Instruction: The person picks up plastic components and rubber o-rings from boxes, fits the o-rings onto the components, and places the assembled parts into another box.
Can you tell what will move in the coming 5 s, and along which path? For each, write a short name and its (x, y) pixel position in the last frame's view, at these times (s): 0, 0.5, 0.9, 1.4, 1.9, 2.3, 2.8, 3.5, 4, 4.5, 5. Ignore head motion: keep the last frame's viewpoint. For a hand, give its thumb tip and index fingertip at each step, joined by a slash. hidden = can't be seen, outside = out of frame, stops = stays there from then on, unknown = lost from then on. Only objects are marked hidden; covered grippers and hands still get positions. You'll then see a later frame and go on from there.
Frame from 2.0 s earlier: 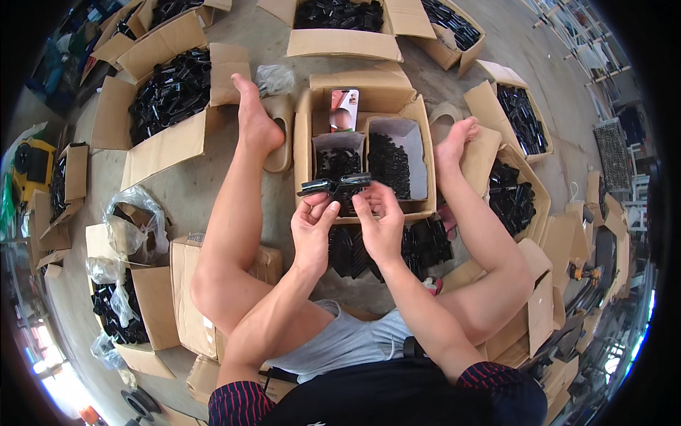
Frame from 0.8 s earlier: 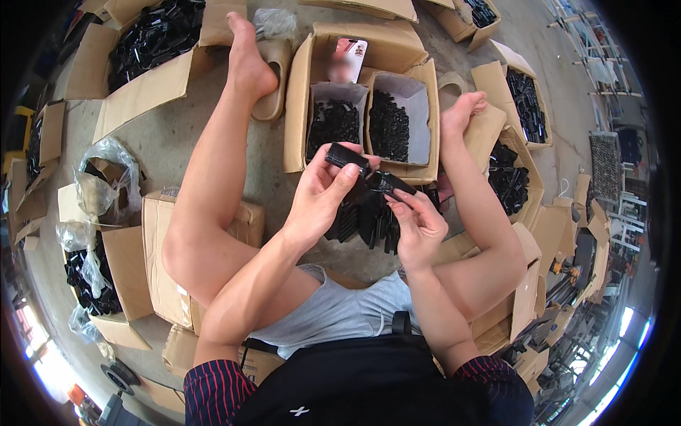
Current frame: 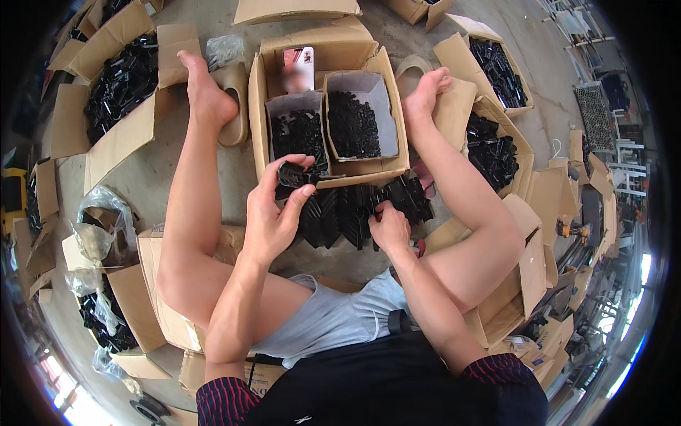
black multi-arm pipe joint: (296, 176) (305, 177) (325, 190) (311, 183) (317, 179) (314, 177) (310, 174) (261, 169) (215, 167) (232, 162) (261, 169)
black curved joint shell: hidden (394, 203) (363, 202) (337, 196) (331, 189) (328, 183) hidden hidden hidden hidden hidden
left hand: (310, 185)/(300, 156) (321, 188)/(315, 159) (334, 198)/(335, 171) (318, 192)/(318, 164) (326, 197)/(323, 171) (322, 186)/(319, 173) (320, 187)/(318, 167) (271, 181)/(263, 161) (227, 173)/(213, 154) (243, 169)/(235, 151) (253, 168)/(261, 146)
right hand: (374, 215)/(380, 210) (390, 213)/(393, 204) (369, 209)/(366, 170) (336, 212)/(330, 172) (332, 203)/(334, 179) (335, 192)/(337, 172) (329, 191)/(327, 182) (328, 171)/(326, 159) (295, 129)/(299, 125) (296, 126)/(295, 123) (284, 160)/(288, 151)

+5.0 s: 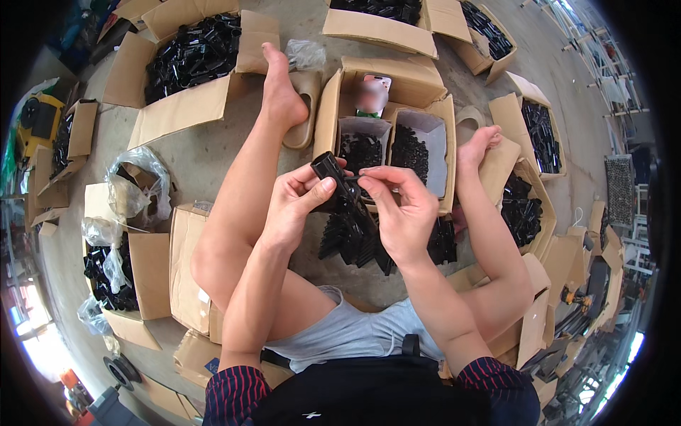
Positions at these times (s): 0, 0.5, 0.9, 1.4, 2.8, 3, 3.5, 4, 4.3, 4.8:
black multi-arm pipe joint: (338, 183) (340, 177) (339, 175) (349, 176) (358, 184) (359, 185) (362, 183) (357, 181) (359, 177) (361, 174)
left hand: (334, 180)/(341, 162) (342, 182)/(348, 169) (343, 180)/(347, 166) (352, 180)/(340, 172) (346, 182)/(348, 175) (348, 181)/(349, 176) (350, 181)/(350, 175) (350, 186)/(344, 174) (355, 187)/(345, 174) (357, 187)/(347, 175)
right hand: (365, 181)/(370, 174) (356, 183)/(362, 177) (353, 189)/(358, 178) (349, 191)/(357, 177) (408, 164)/(407, 157) (407, 164)/(404, 159) (391, 171)/(389, 164) (365, 183)/(367, 176) (370, 180)/(373, 173) (372, 178)/(374, 177)

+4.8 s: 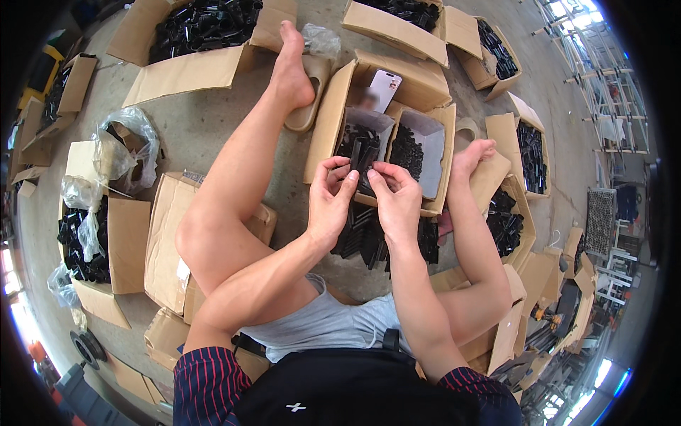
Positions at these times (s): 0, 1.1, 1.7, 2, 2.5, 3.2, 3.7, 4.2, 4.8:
black multi-arm pipe joint: (362, 163) (365, 162) (367, 163) (368, 161) (386, 184) (387, 188) (352, 151) (319, 141) (331, 149)
left hand: (356, 175)/(347, 162) (357, 175)/(350, 163) (358, 175)/(353, 164) (360, 175)/(354, 163) (381, 210)/(375, 189) (385, 221)/(382, 206) (322, 183)/(319, 158) (293, 173)/(290, 148) (311, 179)/(309, 133)
right hand: (372, 167)/(374, 168) (375, 167)/(375, 167) (375, 172)/(377, 173) (379, 167)/(378, 172) (411, 161)/(396, 172) (422, 165)/(406, 171) (407, 146)/(393, 152) (361, 144)/(359, 140) (387, 126)/(391, 119)

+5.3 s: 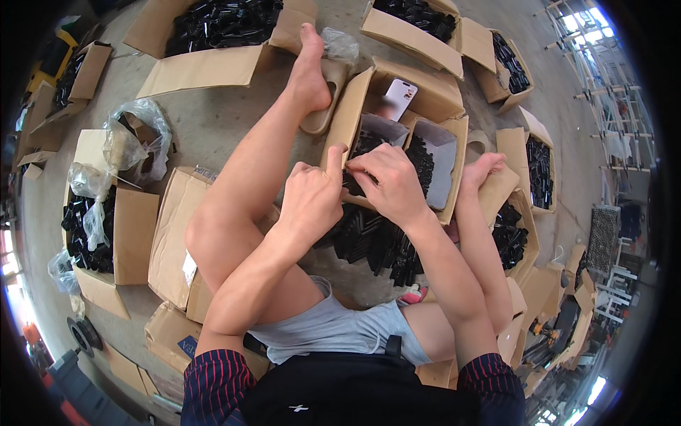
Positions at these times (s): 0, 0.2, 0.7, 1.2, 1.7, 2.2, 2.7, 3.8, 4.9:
black multi-arm pipe joint: (352, 174) (353, 175) (355, 169) (362, 130) (365, 127) (368, 130) (368, 136) stops
left hand: (337, 190)/(341, 150) (340, 190)/(343, 153) (343, 188)/(342, 158) (346, 153)/(349, 147) (351, 151)/(353, 143) (357, 158)/(355, 149) (359, 164)/(351, 154) (361, 166)/(353, 156) (364, 167)/(354, 156)
right hand: (355, 173)/(355, 169) (358, 175)/(358, 172) (383, 165)/(382, 158) (412, 184)/(418, 178) (416, 180)/(420, 178) (410, 163)/(414, 158) (374, 154)/(377, 151) (377, 158)/(375, 156) (380, 156)/(382, 154)

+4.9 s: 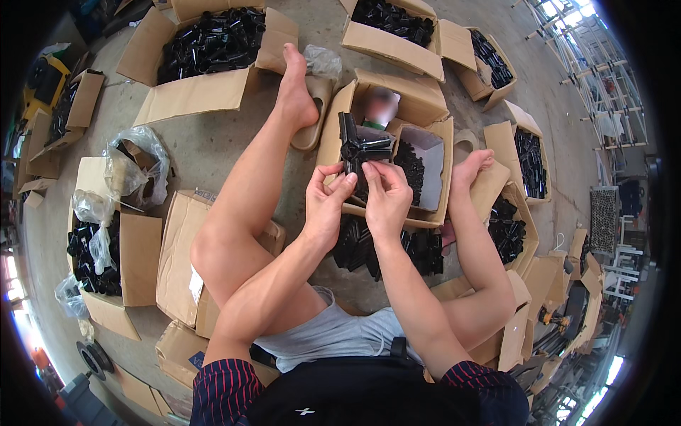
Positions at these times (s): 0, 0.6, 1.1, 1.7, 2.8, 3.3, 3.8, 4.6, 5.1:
black multi-arm pipe joint: (358, 148) (355, 147) (356, 147) (361, 146) (372, 150) (379, 160) (388, 168) (394, 209) (395, 241)
left hand: (353, 177)/(342, 168) (352, 176)/(340, 167) (351, 176)/(339, 166) (354, 175)/(342, 164) (368, 174)/(358, 163) (371, 183)/(362, 172) (378, 192)/(370, 181) (379, 230)/(374, 216) (378, 260)/(376, 244)
right hand: (367, 166)/(369, 163) (364, 164)/(368, 164) (363, 163)/(365, 164) (369, 164)/(366, 165) (383, 163)/(382, 161) (387, 173)/(385, 170) (394, 185)/(392, 181) (393, 226)/(394, 218) (396, 253)/(397, 249)

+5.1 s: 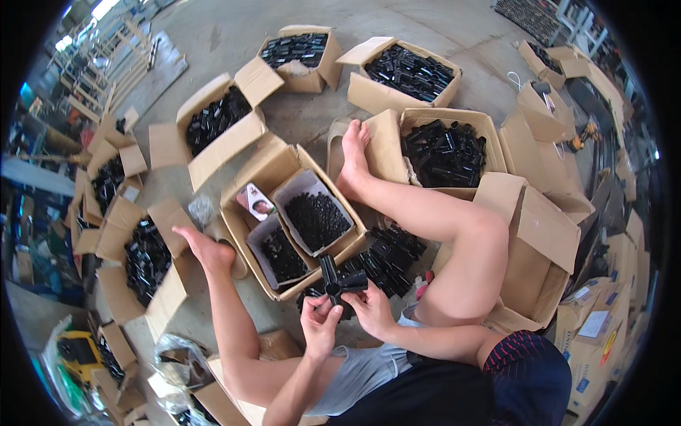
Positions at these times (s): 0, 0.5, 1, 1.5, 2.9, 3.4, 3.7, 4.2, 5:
black multi-arm pipe joint: (337, 284) (373, 214) hidden hidden hidden hidden hidden hidden hidden
black curved joint shell: hidden hidden hidden hidden (334, 290) (316, 260) (322, 274) (329, 271) (322, 279)
black curved joint shell: hidden hidden hidden hidden (354, 281) (335, 248) (334, 263) stops
left hand: (338, 308)/(324, 301) (375, 237)/(363, 231) (367, 208)/(356, 199) (206, 284)/(205, 279) (338, 293)/(332, 278) (329, 269)/(323, 261) (313, 276)/(321, 269) (330, 281)/(332, 267) (335, 290)/(341, 275)
right hand: (344, 293)/(346, 287) (388, 262)/(377, 258) (350, 283)/(342, 287) (340, 308)/(339, 315) (356, 287)/(355, 276) (343, 247)/(342, 236) (343, 257)/(342, 244) (342, 263)/(340, 251) (342, 264)/(344, 254)

